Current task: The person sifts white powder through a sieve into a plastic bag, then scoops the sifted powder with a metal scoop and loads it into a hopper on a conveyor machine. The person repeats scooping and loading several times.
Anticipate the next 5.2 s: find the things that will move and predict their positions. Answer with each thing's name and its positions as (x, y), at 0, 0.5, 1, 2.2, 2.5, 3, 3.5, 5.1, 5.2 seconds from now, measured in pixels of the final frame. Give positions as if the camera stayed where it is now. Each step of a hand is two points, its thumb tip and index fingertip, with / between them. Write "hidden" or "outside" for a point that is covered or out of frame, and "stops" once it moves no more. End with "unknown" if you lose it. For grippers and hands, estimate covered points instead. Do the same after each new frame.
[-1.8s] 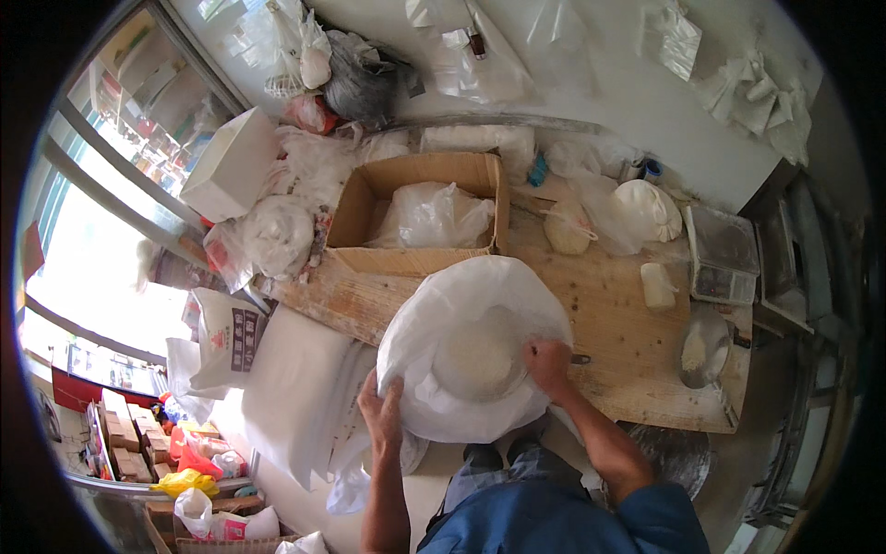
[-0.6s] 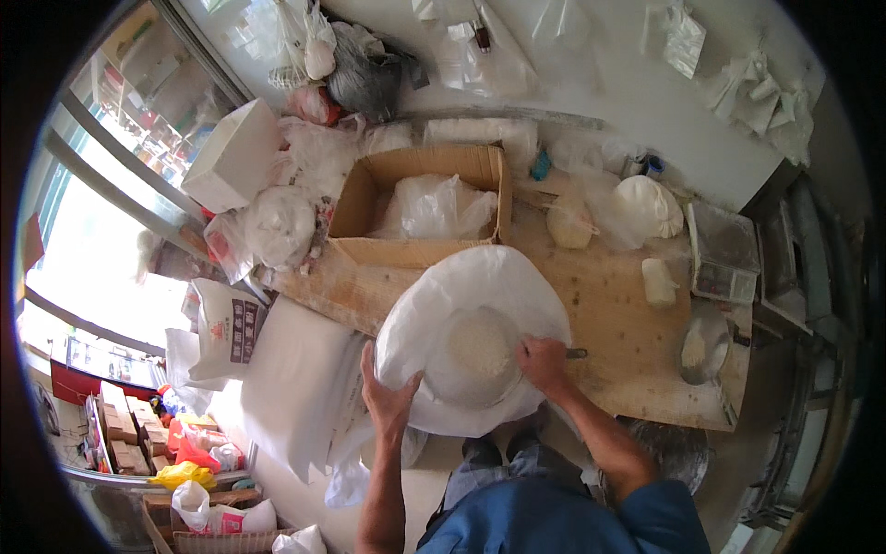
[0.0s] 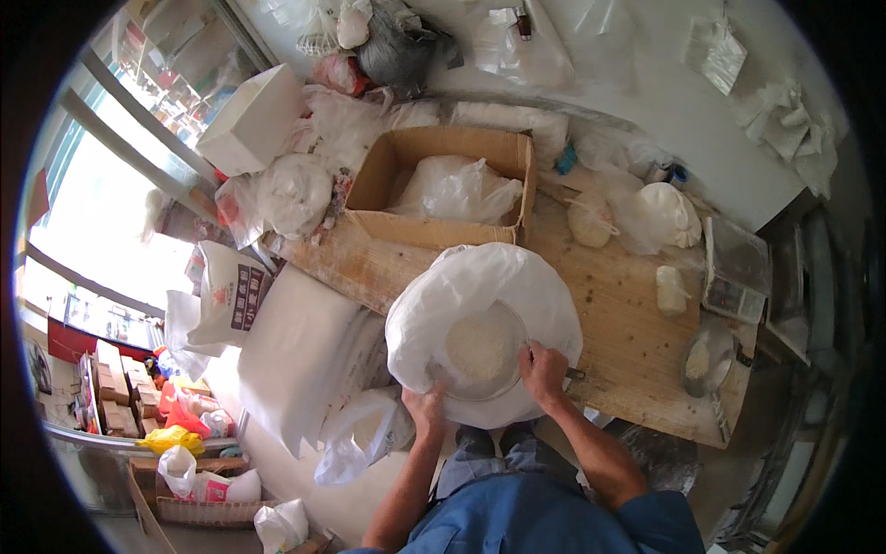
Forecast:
right hand: (523, 350)/(528, 351) (479, 364)/(484, 337) (477, 353)/(468, 337) (510, 333)/(503, 315) (484, 370)/(475, 355) (501, 364)/(489, 346) (488, 379)/(480, 371) (473, 359)/(479, 352) (485, 353)/(490, 348)

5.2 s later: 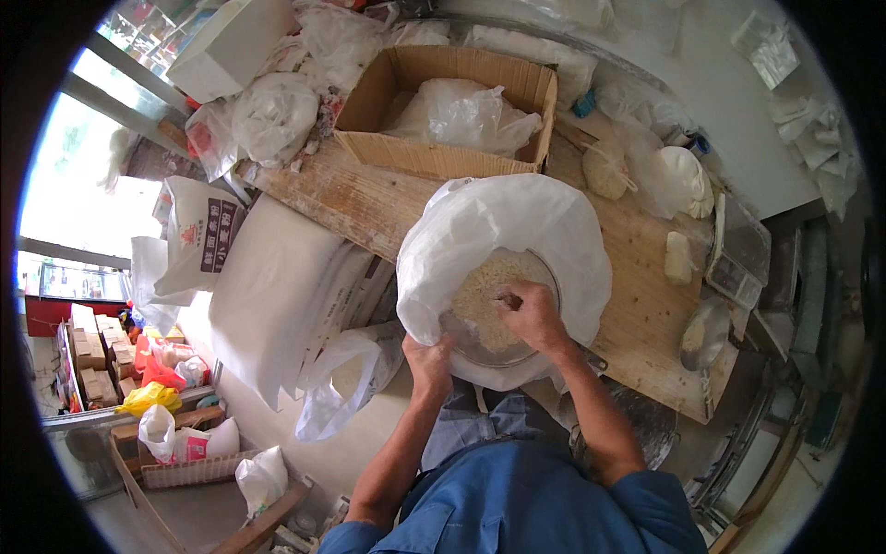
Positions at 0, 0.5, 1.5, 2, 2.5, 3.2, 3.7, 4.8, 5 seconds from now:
round metal sieve with handle: (501, 307) (501, 307) (513, 288) (507, 298) (520, 287) (516, 291) (524, 292) (583, 320) (677, 334)
left hand: (451, 336)/(441, 318) (440, 315)/(429, 296) (423, 314)/(419, 303) (424, 310)/(421, 302) (428, 311)/(424, 301) (428, 312)/(425, 303) (431, 311)/(427, 301) (419, 300)/(409, 294) (415, 294)/(392, 287)
right hand: (497, 306)/(502, 300) (546, 362)/(554, 355) (551, 302)/(561, 308) (549, 304)/(559, 309) (556, 301)/(565, 309) (553, 306)/(561, 314) (553, 316)/(561, 325) (603, 335)/(610, 344) (677, 362)/(678, 365)

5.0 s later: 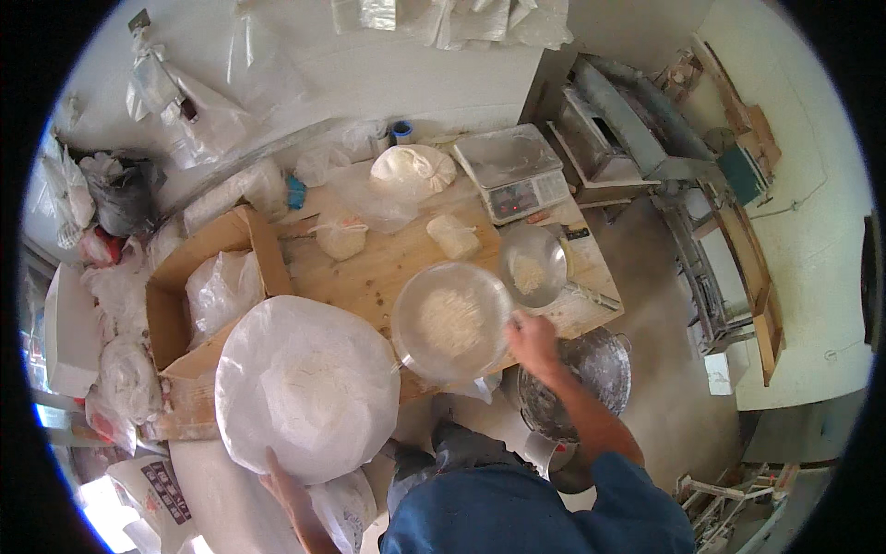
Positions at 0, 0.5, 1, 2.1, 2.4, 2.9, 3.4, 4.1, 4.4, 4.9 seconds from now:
round metal sieve with handle: (451, 323) (555, 252) (541, 247) hidden hidden hidden hidden hidden hidden hidden
small translucent plastic bag: (321, 165) (321, 165) (321, 165) (321, 165) (321, 165) (321, 165) (321, 165) (325, 167) (325, 151) (334, 229)
clear plastic sheet: (377, 205) (377, 205) (377, 205) (377, 205) (377, 205) (377, 205) (377, 205) (377, 205) (381, 191) (397, 234)
left hand: (267, 452)/(263, 454) (266, 445)/(261, 444) (268, 445)/(267, 441) (261, 485)/(263, 474) (206, 470)/(211, 453) (179, 373)/(189, 376) (322, 218)/(320, 212) (298, 166)/(299, 162) (291, 145)/(297, 136) (288, 185)/(297, 155)
right hand: (506, 323)/(514, 322) (588, 282)/(589, 264) (582, 279)/(581, 276) (97, 409)/(93, 401) (168, 438)/(164, 423) (296, 345)/(292, 328) (459, 320)/(460, 314) (454, 333)/(458, 331) (444, 291)/(443, 284) (358, 284)/(364, 280)

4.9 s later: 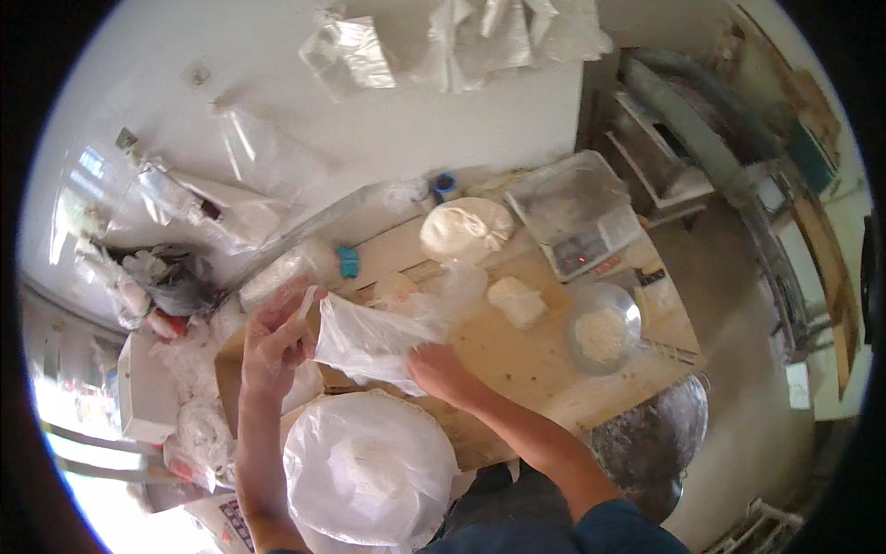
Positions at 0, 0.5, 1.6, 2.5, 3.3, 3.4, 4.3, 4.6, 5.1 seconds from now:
metal scoop: (602, 328) (602, 328) (595, 351) (562, 364) (581, 360) (581, 360) (590, 355) (587, 348) (586, 345)
small translucent plastic bag: (374, 342) (513, 389) (539, 388) (531, 398) (345, 275) (342, 264) (350, 255) stops
left hand: (307, 327)/(311, 284) (497, 305)/(499, 299) (548, 288)/(555, 289) (479, 392)/(493, 357) (294, 222)/(293, 201) (295, 237)/(289, 225) (406, 280)/(392, 261) (406, 281)/(393, 261) (430, 281)/(422, 279)
right hand: (415, 370)/(422, 365) (561, 423)/(560, 415) (597, 386)/(599, 395) (609, 379)/(610, 371) (631, 387)/(650, 368) (632, 389)/(647, 369) (610, 422)/(620, 405) (605, 421)/(615, 404) (608, 426)/(608, 424)

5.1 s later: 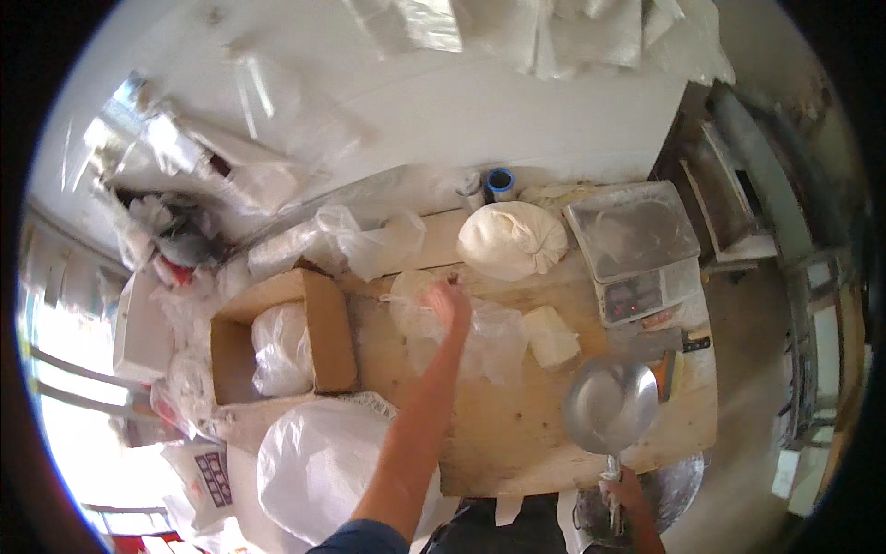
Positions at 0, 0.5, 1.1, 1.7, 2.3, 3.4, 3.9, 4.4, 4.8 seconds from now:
metal scoop: (611, 404) (558, 432) outside outside outside outside outside outside outside
left hand: (459, 287)/(451, 282) (476, 532)/(474, 530) outside outside outside outside outside outside outside
right hand: (603, 485)/(604, 482) (621, 461)/(621, 449) outside outside outside outside outside outside outside

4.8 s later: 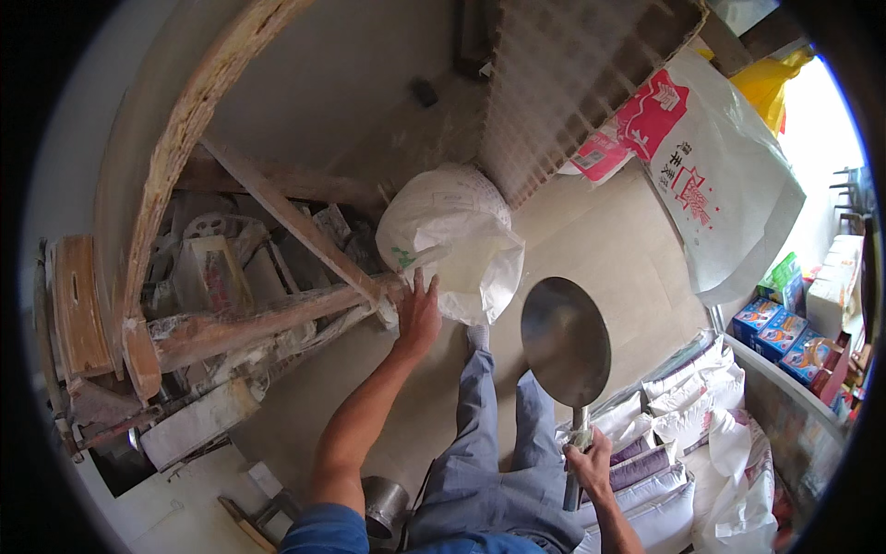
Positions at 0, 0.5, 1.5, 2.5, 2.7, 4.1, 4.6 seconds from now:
metal scoop: (565, 341) (476, 279) (456, 267) (468, 285) (454, 275) (485, 327) (474, 384)
white flour sack with green lettering: (450, 244) (445, 248) (441, 242) (455, 250) (452, 249) (443, 258) (421, 267)
left hand: (435, 306)/(435, 275) (456, 324)/(457, 319) (414, 318)/(415, 318) (429, 333)/(431, 331) (428, 336)/(429, 334) (417, 363)/(427, 354) (387, 453)/(387, 450)
right hand: (568, 447)/(573, 439) (504, 357)/(518, 352) (455, 317)/(466, 318) (494, 346)/(494, 345) (461, 296)/(464, 300) (519, 412)/(521, 413) (547, 458)/(551, 455)

